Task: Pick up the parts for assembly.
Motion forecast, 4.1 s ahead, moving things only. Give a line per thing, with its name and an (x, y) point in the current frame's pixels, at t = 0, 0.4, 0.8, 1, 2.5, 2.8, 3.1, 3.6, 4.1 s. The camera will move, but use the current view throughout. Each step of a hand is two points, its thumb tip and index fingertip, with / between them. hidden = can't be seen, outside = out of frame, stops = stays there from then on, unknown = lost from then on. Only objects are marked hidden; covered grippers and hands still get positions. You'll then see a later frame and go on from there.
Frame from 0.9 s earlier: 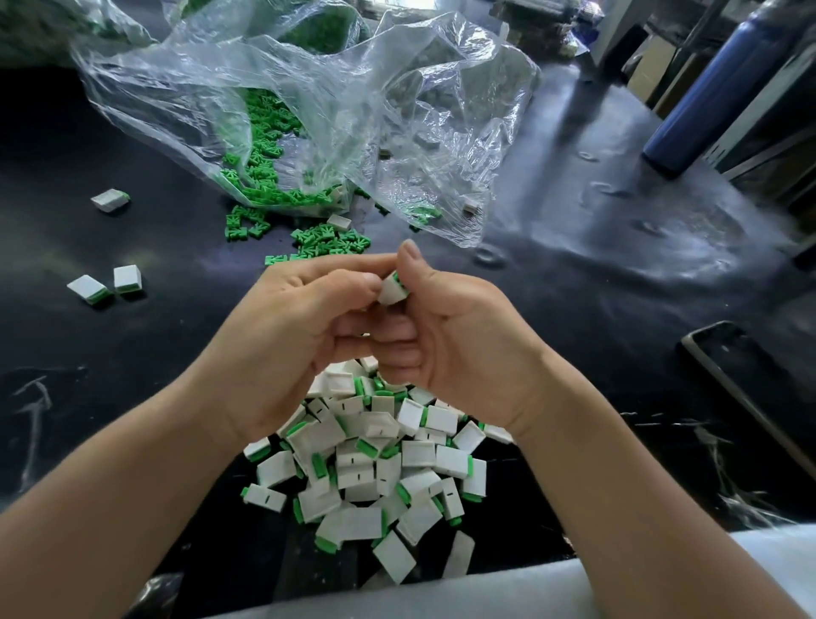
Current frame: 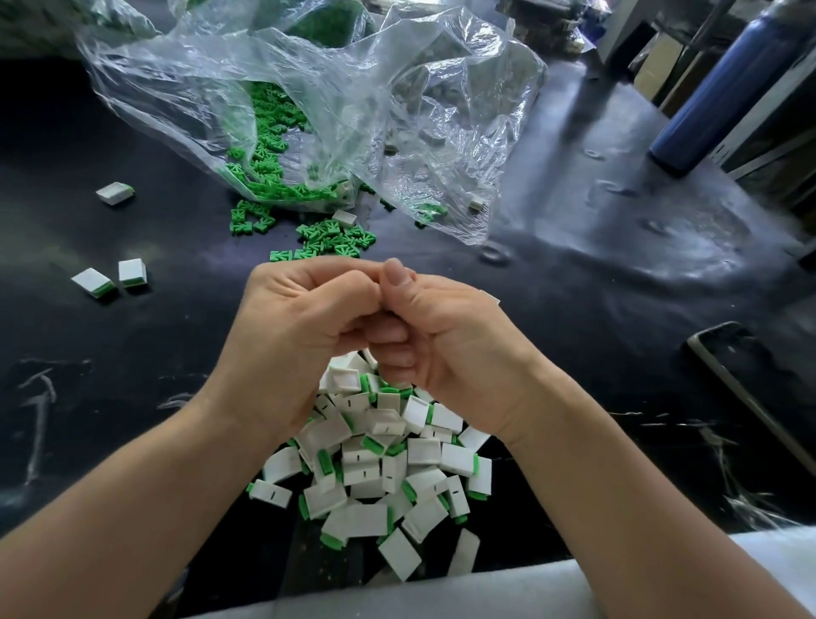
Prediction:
small white plastic housing with green insert: hidden hidden hidden hidden (401, 286) (397, 296) (404, 296) (402, 295) (387, 349)
left hand: (382, 296)/(423, 290) (386, 294)/(424, 289) (384, 294)/(424, 279) (384, 290)/(421, 272) (415, 298)/(422, 284) (417, 297)/(427, 295) (397, 291)/(410, 295) (399, 280)/(403, 278) (400, 317)/(390, 333)
right hand: (367, 265)/(330, 303) (367, 263)/(306, 287) (365, 261)/(344, 306) (365, 261)/(376, 316) (398, 237)/(384, 329) (394, 248)/(379, 350) (397, 235)/(420, 340) (388, 245)/(410, 341) (390, 267)/(421, 339)

